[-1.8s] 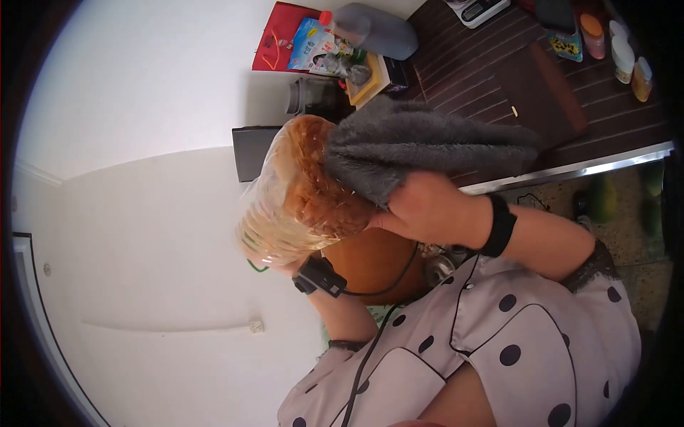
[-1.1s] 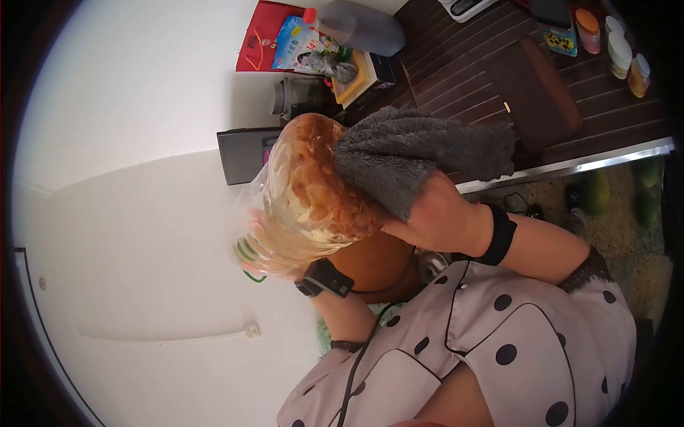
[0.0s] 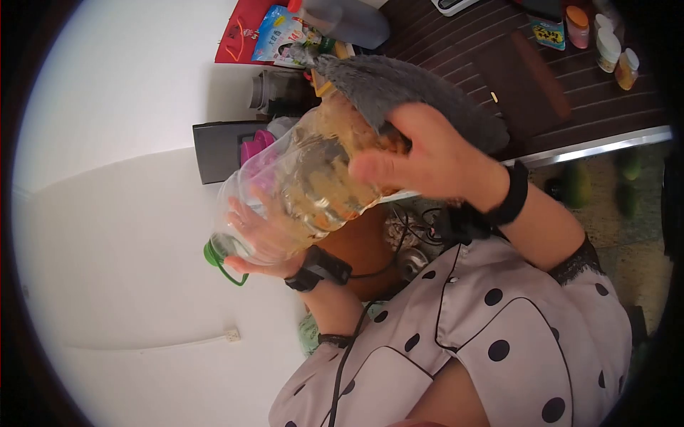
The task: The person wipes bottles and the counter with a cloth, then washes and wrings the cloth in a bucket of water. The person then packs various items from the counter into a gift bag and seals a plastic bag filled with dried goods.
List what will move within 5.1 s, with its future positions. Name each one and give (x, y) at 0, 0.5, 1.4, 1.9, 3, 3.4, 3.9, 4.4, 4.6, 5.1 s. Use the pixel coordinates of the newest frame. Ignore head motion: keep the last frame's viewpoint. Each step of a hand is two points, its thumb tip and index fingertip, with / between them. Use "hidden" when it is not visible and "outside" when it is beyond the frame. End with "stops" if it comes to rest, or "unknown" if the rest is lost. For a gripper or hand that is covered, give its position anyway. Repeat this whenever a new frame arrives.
clear plastic bottle with green cap: (301, 184) (325, 187) (376, 159) (374, 186) (357, 167) (351, 147) (340, 136) (347, 132) stops
grey cleaning cloth: (406, 96) (419, 136) (459, 125) (481, 120) (475, 41) (391, 39) (427, 50) (416, 22) (423, 26) (425, 30)
left hand: (226, 257)/(229, 202) (266, 224)/(264, 172) (290, 200)/(295, 142) (274, 202)/(306, 156) (349, 164)/(324, 137) (362, 141)/(331, 126) (359, 141)/(326, 124) (366, 142)/(333, 123) stops
right hand: (353, 181)/(352, 117) (384, 196)/(422, 197) (508, 109)/(460, 105) (481, 213)/(457, 120) (454, 88)/(471, 62) (362, 28)/(380, 14) (403, 66)/(393, 32) (393, 25)/(384, 4) (391, 21)/outside (396, 29)/outside

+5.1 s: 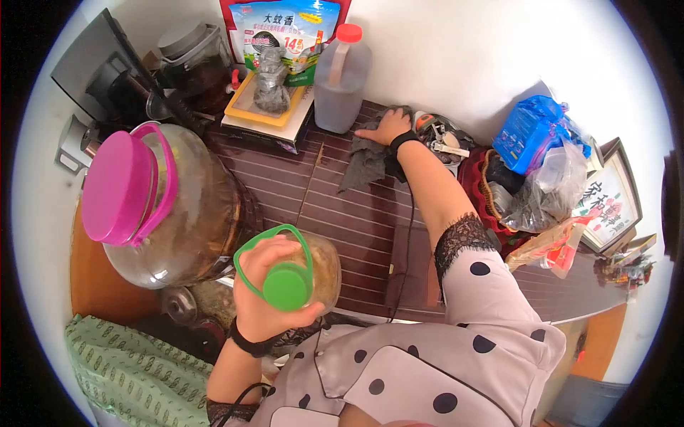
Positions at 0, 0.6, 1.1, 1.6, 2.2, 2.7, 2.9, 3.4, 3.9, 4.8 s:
clear plastic bottle with green cap: (305, 275) (306, 276) (303, 272) (306, 276) (298, 282) (300, 285) (302, 288) (304, 294) (305, 292) (297, 277)
grey cleaning cloth: (371, 155) (364, 180) (367, 160) (335, 202) (351, 211) (351, 211) (351, 211) (351, 211) (351, 211) (331, 153)
jug of dark liquid with red cap: (341, 82) (341, 82) (341, 82) (341, 82) (341, 82) (352, 103) (386, 141) (442, 178) (453, 188) (451, 186)
right hand: (359, 136)/(394, 112) (353, 171)/(378, 136) (357, 135)/(384, 109) (318, 202)/(302, 169) (338, 81)/(349, 81) (362, 59)/(373, 68) (396, 109)/(407, 114) (484, 160)/(485, 168) (502, 188)/(503, 173) (316, 144)/(321, 123)

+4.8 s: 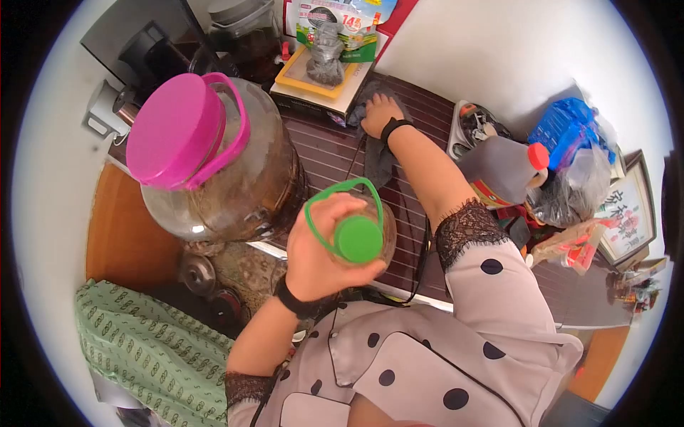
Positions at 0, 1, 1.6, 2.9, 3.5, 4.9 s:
clear plastic bottle with green cap: (361, 233) (374, 241) (362, 242) (365, 234) (361, 236) (428, 172)
grey cleaning cloth: (376, 130) (404, 122) (396, 128) (350, 166) (312, 161) (398, 248)
left hand: (377, 260)/(359, 205) (375, 261)/(356, 201) (379, 261)/(361, 202) (380, 261)/(364, 202) (381, 266)/(364, 202) (465, 165)/(462, 109)
right hand: (364, 119)/(370, 100) (403, 97)/(418, 90) (398, 109)/(415, 102) (352, 178)/(332, 161) (291, 144)/(278, 117) (387, 272)/(404, 244)

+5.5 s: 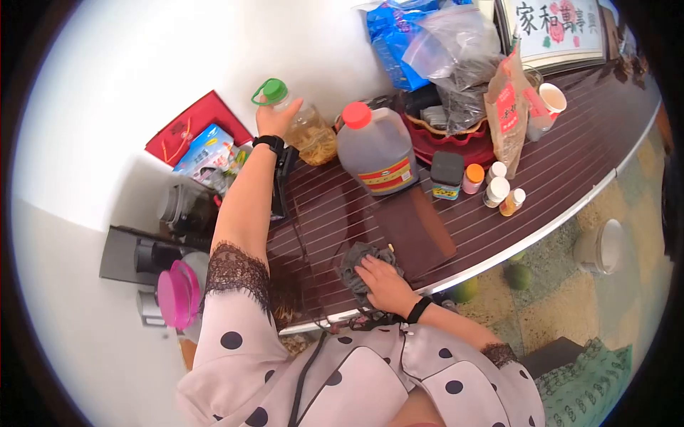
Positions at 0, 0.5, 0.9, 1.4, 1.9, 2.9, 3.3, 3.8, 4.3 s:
grey cleaning cloth: (363, 269) (363, 266) (362, 272) (357, 280) (358, 277) (351, 272) (365, 282) (483, 336) (583, 372)
left hand: (300, 101)/(279, 90) (297, 103)/(267, 95) (222, 133)/(254, 123) outside outside outside (235, 392)/(262, 381) (399, 340)/(399, 345) (610, 339)/(607, 339)
right hand: (371, 292)/(360, 268) (371, 287)/(358, 266) (370, 290)/(355, 270) (366, 289)/(352, 271) (370, 284)/(353, 267) (368, 288)/(353, 270) (367, 295)/(359, 278) (483, 349)/(488, 332) (588, 372)/(587, 367)

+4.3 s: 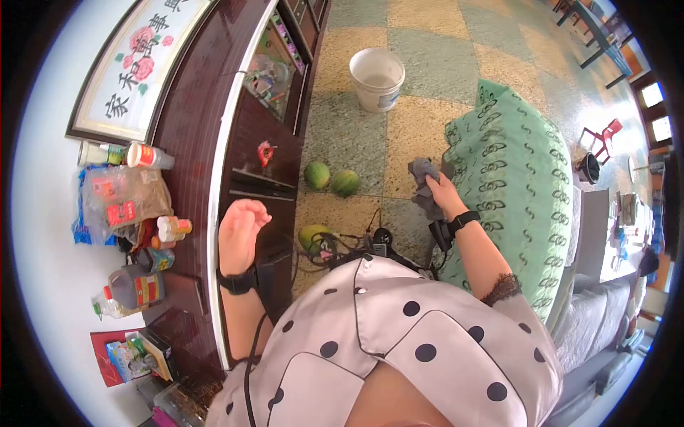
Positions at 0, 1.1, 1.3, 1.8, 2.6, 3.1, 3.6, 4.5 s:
grey cleaning cloth: (425, 181) (405, 8) (388, 15) (375, 32) (371, 80) (372, 83) (368, 78) (368, 89)
left hand: (248, 212)/(256, 210) (315, 15)/(318, 17) (313, 33)/(316, 35) (359, 40)/(361, 45) (355, 72)/(352, 77) (367, 81)/(371, 87) (362, 85)/(366, 85) (367, 93)/(375, 99)
right hand: (426, 176)/(429, 171) (406, 3)/(402, 6) (388, 8)/(390, 14) (378, 28)/(373, 31) (373, 77)/(366, 78) (382, 85)/(381, 88) (364, 69)/(362, 73) (377, 89)/(373, 89)

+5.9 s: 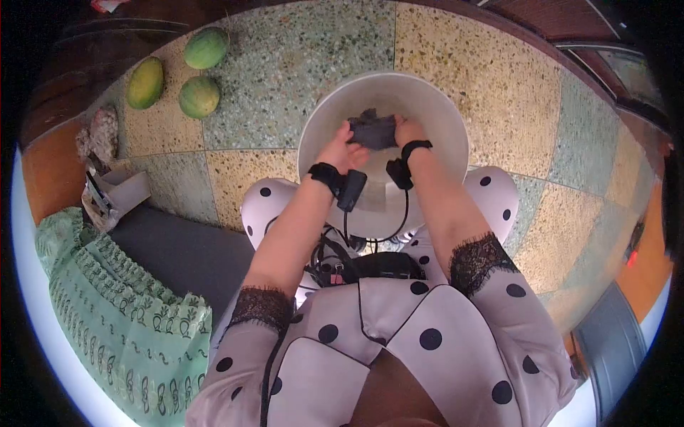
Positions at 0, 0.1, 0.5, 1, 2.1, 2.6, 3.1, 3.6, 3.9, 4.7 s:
grey cleaning cloth: (372, 130) (378, 127) (379, 132) (366, 145) (365, 141) (371, 142) (371, 130) (372, 137) (372, 135) (398, 184)
left hand: (348, 121)/(357, 131) (339, 122)/(339, 132) (347, 125)/(339, 130) (360, 116)/(372, 129) (355, 125)/(350, 127) (353, 116)/(362, 120) (357, 127)/(372, 124) (357, 116)/(383, 128) (364, 109)/(370, 110) (312, 162)/(322, 141)
right hand: (397, 116)/(404, 125) (403, 119)/(415, 122) (387, 146)/(388, 146) (381, 147)/(374, 147) (378, 150)/(376, 143) (389, 157)/(369, 148) (380, 120)/(383, 100) (365, 130)/(369, 104) (384, 115)/(380, 110) (462, 107)/(426, 134)

